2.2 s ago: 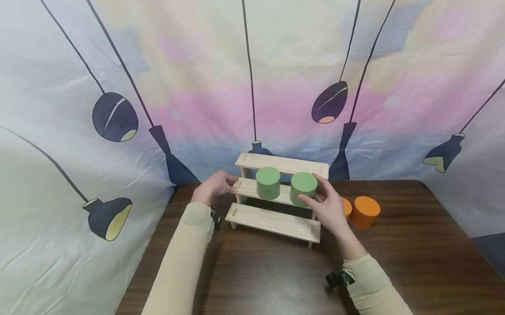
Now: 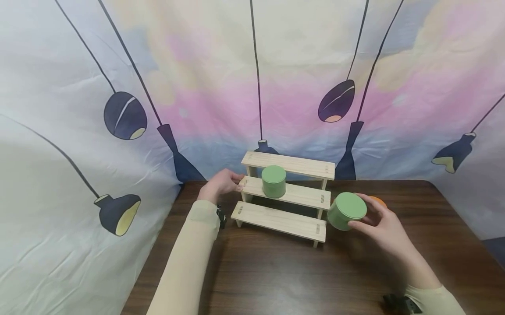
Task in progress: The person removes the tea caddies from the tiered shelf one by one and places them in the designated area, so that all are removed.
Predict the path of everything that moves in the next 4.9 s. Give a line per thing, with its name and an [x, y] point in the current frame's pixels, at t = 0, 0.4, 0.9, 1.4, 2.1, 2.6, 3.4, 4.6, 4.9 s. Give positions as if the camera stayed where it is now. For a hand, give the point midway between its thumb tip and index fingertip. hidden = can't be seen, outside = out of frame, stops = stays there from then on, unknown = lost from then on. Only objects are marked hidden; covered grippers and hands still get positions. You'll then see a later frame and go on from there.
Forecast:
green round tea caddy: [347, 211] [373, 209] [394, 209] [412, 208] [414, 208] [406, 213] [400, 214] stops
right hand: [347, 208] [374, 207] [396, 206] [413, 206] [417, 205] [409, 209] [402, 211] [404, 211] [408, 210]

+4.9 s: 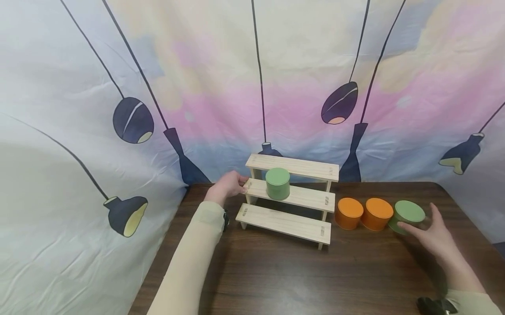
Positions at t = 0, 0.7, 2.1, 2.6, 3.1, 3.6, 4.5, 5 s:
right hand: [415, 212] [415, 194] [312, 188] [301, 185] [287, 186] [279, 184] [272, 179] [272, 182]

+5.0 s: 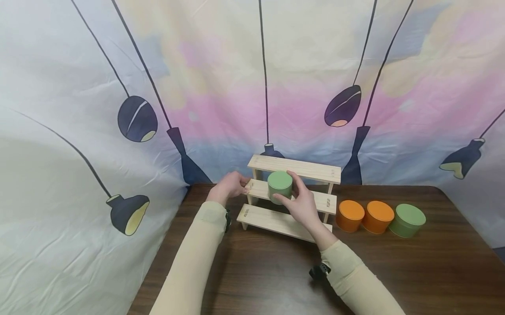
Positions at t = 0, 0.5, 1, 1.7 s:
green round tea caddy: [280, 186] [287, 190] [308, 195] [355, 203]
right hand: [275, 183] [281, 186] [304, 191] [355, 199]

